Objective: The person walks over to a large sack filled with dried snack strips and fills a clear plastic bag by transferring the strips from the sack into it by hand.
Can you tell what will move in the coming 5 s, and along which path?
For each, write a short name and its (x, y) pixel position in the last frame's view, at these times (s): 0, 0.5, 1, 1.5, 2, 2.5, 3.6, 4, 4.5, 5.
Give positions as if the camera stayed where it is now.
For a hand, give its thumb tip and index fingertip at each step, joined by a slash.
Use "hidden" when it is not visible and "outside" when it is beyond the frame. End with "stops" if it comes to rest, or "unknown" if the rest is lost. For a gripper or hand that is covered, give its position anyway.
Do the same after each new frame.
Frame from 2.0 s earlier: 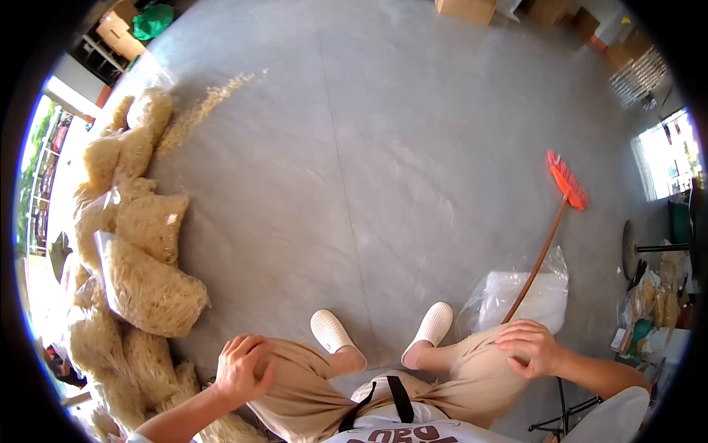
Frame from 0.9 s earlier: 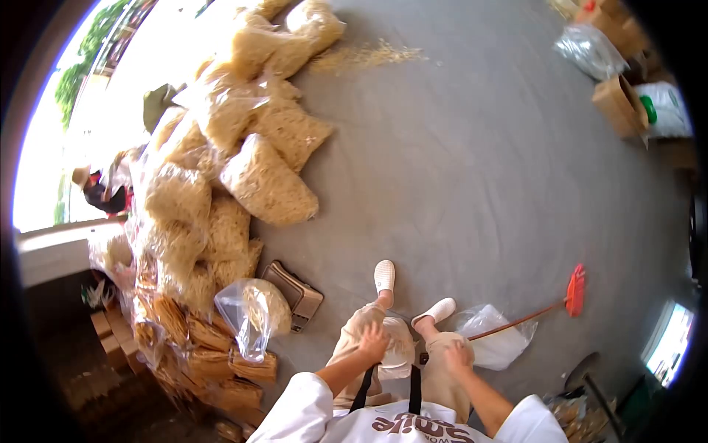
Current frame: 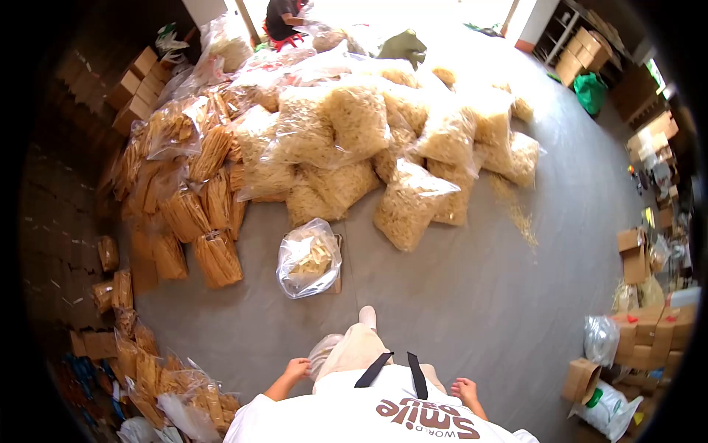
clear plastic bag with snack strips: (309, 259) (309, 259) (309, 259) (309, 259) (309, 259) (306, 261) (312, 246) (288, 263) (349, 332) (467, 373)
left hand: (308, 365)/(310, 362) (302, 356)/(303, 352) (370, 383)/(371, 381) (378, 401)/(380, 399) (427, 338)/(425, 334) (461, 323)/(461, 323) (477, 316)/(476, 314) (488, 297)/(485, 297) (492, 344)/(487, 344) (502, 392)/(513, 388)
right hand: (459, 382)/(456, 379) (440, 294)/(437, 291) (429, 236)/(426, 238) (360, 237)/(357, 239) (343, 220)/(343, 223) (323, 242)/(319, 245) (324, 223)/(326, 223) (292, 237)/(294, 239) (362, 317)/(362, 322) (462, 367)/(466, 369)

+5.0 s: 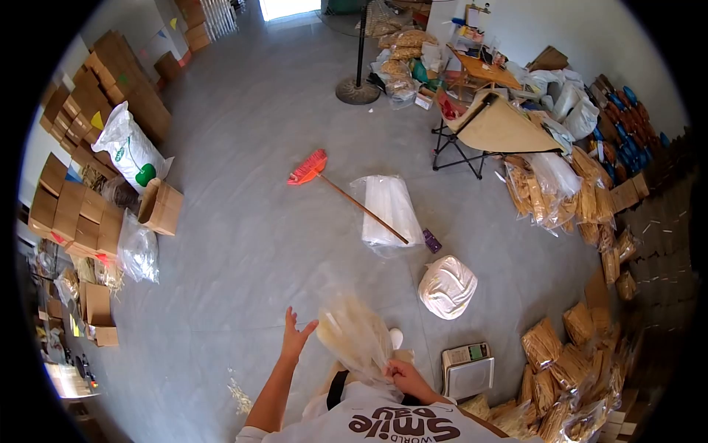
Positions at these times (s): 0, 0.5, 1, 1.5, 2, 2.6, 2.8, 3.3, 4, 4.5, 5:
clear plastic bag with snack strips: (356, 338) (313, 287) (304, 206) (267, 152) (240, 104) (236, 75) (239, 71) (253, 43) (278, 23) (287, 13) (301, 5)
left hand: (317, 323)/(288, 308) (255, 312)/(252, 305) (247, 243)/(245, 244) (220, 163)/(219, 166) (201, 112)/(207, 115) (210, 75)/(214, 76) (217, 67)/(221, 69) (230, 43)/(233, 43) (262, 18)/(264, 19) (273, 7)/(274, 8) outside
right hand: (390, 376)/(385, 374) (354, 290)/(349, 289) (326, 166)/(323, 163) (278, 104)/(280, 107) (257, 69)/(259, 72) (247, 45)/(248, 47) (251, 45)/(251, 47) (269, 24)/(270, 25) (292, 7)/(293, 8) (305, 1)/(305, 2) outside

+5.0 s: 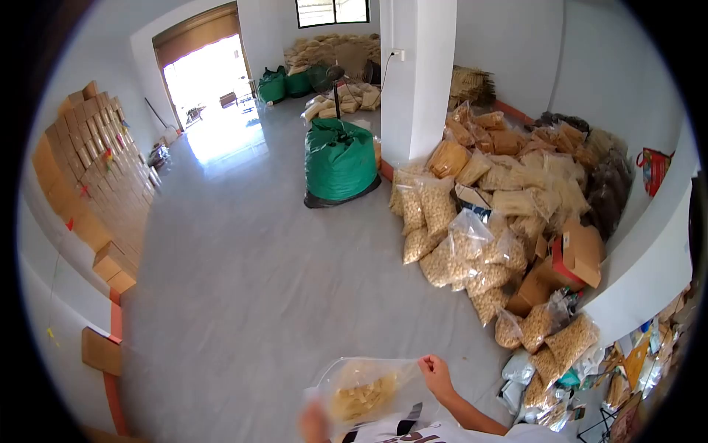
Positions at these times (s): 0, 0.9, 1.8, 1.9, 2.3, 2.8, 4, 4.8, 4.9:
clear plastic bag with snack strips: (364, 393) (323, 218) (311, 160) (312, 161) (318, 161) (321, 145) (314, 141) (315, 152) (316, 157)
left hand: (318, 407)/(321, 408) (291, 222)/(295, 225) (293, 158)/(296, 162) (290, 160)/(293, 164) (297, 163)/(297, 164) (311, 143)/(314, 147) (310, 140)/(312, 143) (305, 142)/(308, 146) (305, 143)/(308, 147)
right hand: (420, 361)/(421, 364) (362, 197)/(363, 201) (341, 147)/(341, 146) (339, 146)/(338, 146) (333, 147)/(340, 149) (312, 153)/(302, 151) (346, 147)/(349, 147) (335, 163)/(347, 159) (342, 174)/(352, 172)

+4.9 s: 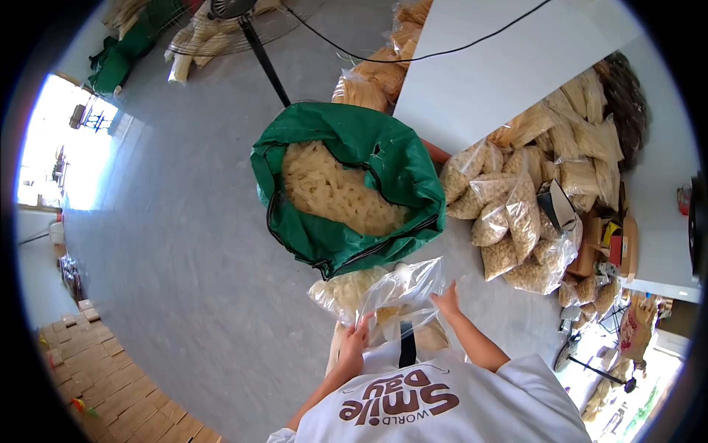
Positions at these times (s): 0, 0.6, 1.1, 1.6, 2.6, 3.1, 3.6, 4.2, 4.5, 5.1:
clear plastic bag with snack strips: (378, 295) (411, 288) (448, 280) (436, 264) (415, 271) (413, 269) (412, 268) (410, 231) stops
left hand: (364, 319)/(373, 316) (363, 314)/(367, 314) (383, 294)/(385, 298) (376, 289)/(378, 293) (377, 292)/(373, 288) (362, 284)/(360, 286) (371, 297)/(356, 285) (326, 203)/(309, 190) (308, 198)/(276, 193) (343, 225)/(318, 189)
right hand: (439, 290)/(453, 276) (452, 288)/(449, 286) (472, 289)/(468, 287) (463, 271)/(460, 269) (431, 295)/(430, 293) (437, 295)/(441, 287) (433, 285)/(446, 269) (365, 216)/(368, 199) (386, 195)/(402, 178) (364, 218)/(378, 192)

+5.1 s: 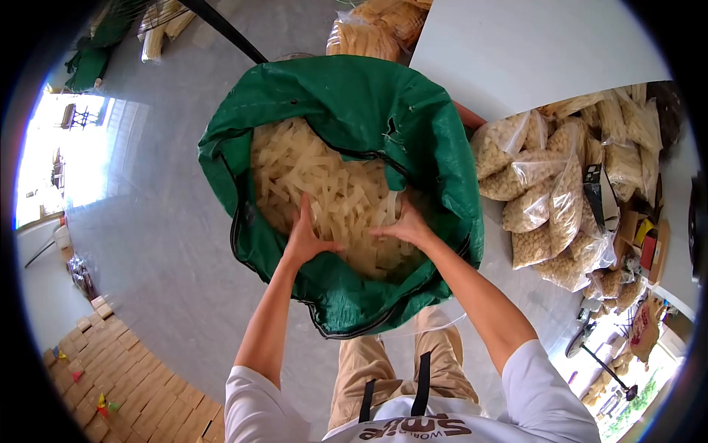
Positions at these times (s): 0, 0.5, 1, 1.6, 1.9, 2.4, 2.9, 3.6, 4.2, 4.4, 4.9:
clear plastic bag with snack strips: (429, 317) (429, 317) (429, 317) (429, 317) (429, 317) (429, 317) (429, 317) (436, 310) (439, 288) (443, 282) (449, 279)
handful of pale dried strips: (350, 210) (351, 213) (336, 211) (363, 207) (360, 212) (358, 213) (356, 200) (445, 209) (539, 317) (498, 332) (441, 329)
left hand: (341, 247)/(302, 192) (338, 240)/(317, 200) (321, 244)/(307, 214) (352, 248)/(348, 204) (362, 261)/(341, 207) (361, 270)/(341, 214) (321, 251)/(296, 201) (403, 318)/(391, 297) (399, 297)/(393, 284) (397, 296)/(394, 285) (394, 289)/(393, 284)
right hand: (373, 233)/(393, 187) (370, 253)/(376, 212) (360, 246)/(369, 205) (352, 246)/(367, 198) (353, 245)/(363, 202) (357, 251)/(360, 207) (370, 223)/(379, 172) (459, 240)/(459, 195) (542, 347)/(550, 321) (500, 360)/(509, 339) (456, 331)/(452, 320)

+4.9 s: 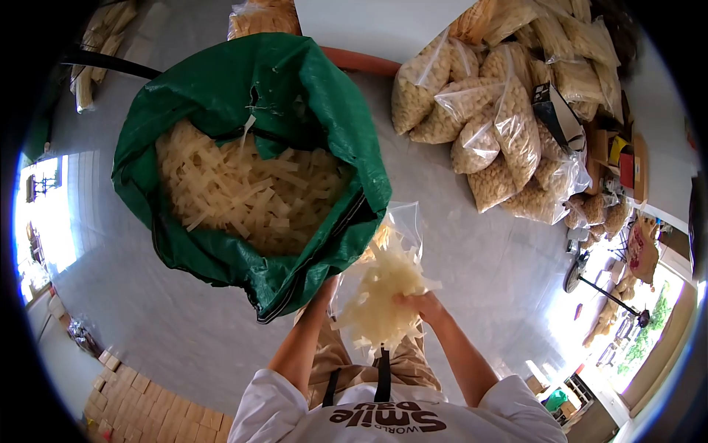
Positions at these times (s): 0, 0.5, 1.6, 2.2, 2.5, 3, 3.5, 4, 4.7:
handful of pale dried strips: (384, 297) (368, 272) hidden hidden hidden hidden hidden hidden hidden
handful of pale dried strips: hidden hidden hidden (239, 191) (231, 197) (204, 210) (189, 238) (333, 326) (380, 265)
left hand: (334, 262)/(333, 258) (329, 269)/(327, 266) (208, 260)/(197, 239) (243, 230)/(211, 194) (248, 236)/(221, 194) (240, 248)/(208, 218) (204, 271)/(194, 236) (347, 376)/(297, 282) (364, 299)/(377, 266)
right hand: (400, 296)/(396, 284) (377, 246)/(381, 252) (285, 235)/(292, 193) (235, 216)/(249, 178) (220, 229)/(229, 193) (216, 247)/(198, 205) (208, 287)/(172, 225) (333, 379)/(323, 312) (376, 290)/(383, 277)

